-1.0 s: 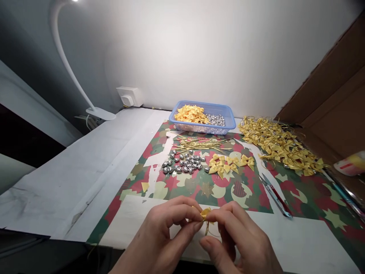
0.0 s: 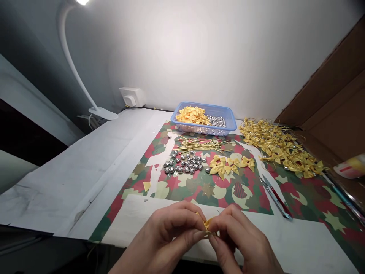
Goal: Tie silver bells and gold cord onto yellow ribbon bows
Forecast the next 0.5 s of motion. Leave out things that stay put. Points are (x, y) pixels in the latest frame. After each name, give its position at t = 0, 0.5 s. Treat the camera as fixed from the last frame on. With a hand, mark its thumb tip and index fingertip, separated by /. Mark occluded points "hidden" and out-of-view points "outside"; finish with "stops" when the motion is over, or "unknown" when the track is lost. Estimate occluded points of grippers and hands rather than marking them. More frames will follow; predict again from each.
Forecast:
left hand: (206, 229)/(214, 244) (208, 234)/(210, 252)
right hand: (213, 232)/(207, 240) (213, 239)/(208, 248)

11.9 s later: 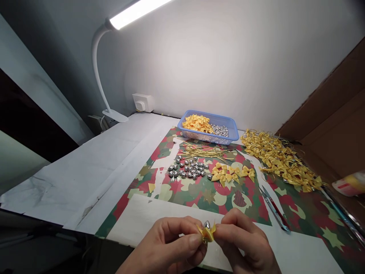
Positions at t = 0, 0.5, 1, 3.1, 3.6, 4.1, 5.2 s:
yellow ribbon bow with silver bell and gold cord: (207, 233) (209, 234) (211, 235) (204, 214) (207, 227) (210, 231) (205, 231)

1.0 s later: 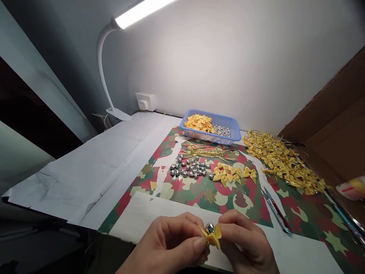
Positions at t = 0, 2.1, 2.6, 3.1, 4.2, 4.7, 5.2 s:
yellow ribbon bow with silver bell and gold cord: (212, 234) (205, 213) (208, 226) (211, 230) (206, 230) (205, 224) (200, 224)

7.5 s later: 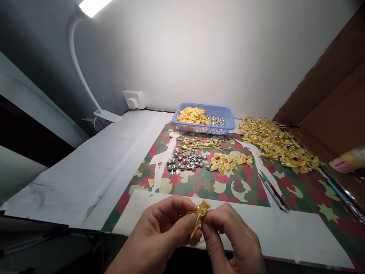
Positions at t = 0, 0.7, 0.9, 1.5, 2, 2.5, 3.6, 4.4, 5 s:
yellow ribbon bow with silver bell and gold cord: (200, 213) (199, 215) (198, 213) (198, 214) (204, 212) (207, 221) (205, 212) (210, 214) (209, 221)
left hand: (202, 215)/(200, 217) (202, 213)/(196, 215) (200, 212)/(196, 213) (198, 211)/(194, 209) (208, 213)/(206, 216) (211, 219)/(210, 223) (209, 214)/(209, 206) (209, 208)/(208, 189) (202, 210)/(211, 221)
right hand: (206, 220)/(200, 234) (208, 220)/(197, 227) (207, 220)/(195, 222) (206, 219)/(200, 230) (215, 214)/(208, 210) (232, 188)/(222, 200) (211, 208)/(209, 224) (215, 211)/(216, 232) (237, 190)/(225, 187)

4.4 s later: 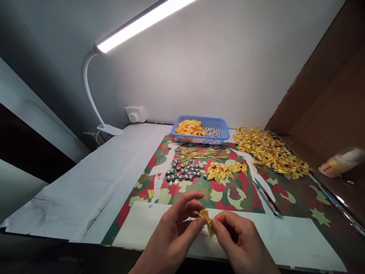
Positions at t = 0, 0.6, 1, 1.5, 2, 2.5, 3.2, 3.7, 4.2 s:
yellow ribbon bow with silver bell and gold cord: (207, 221) (207, 229) (205, 210) (212, 217) (207, 221) (207, 219) (207, 218) (206, 213) (210, 214)
left hand: (206, 215)/(205, 197) (200, 218)/(209, 229) (202, 206)/(205, 220) (212, 217)/(210, 216) (205, 218)/(206, 219) (204, 215)/(205, 213) (207, 214)/(208, 206) (204, 213)/(208, 209) (205, 215)/(208, 216)
right hand: (212, 217)/(214, 240) (230, 196)/(219, 193) (212, 204)/(208, 213) (206, 244)/(204, 256) (217, 218)/(209, 222) (221, 220)/(210, 223) (217, 217)/(207, 220) (214, 212)/(205, 217) (218, 203)/(217, 215)

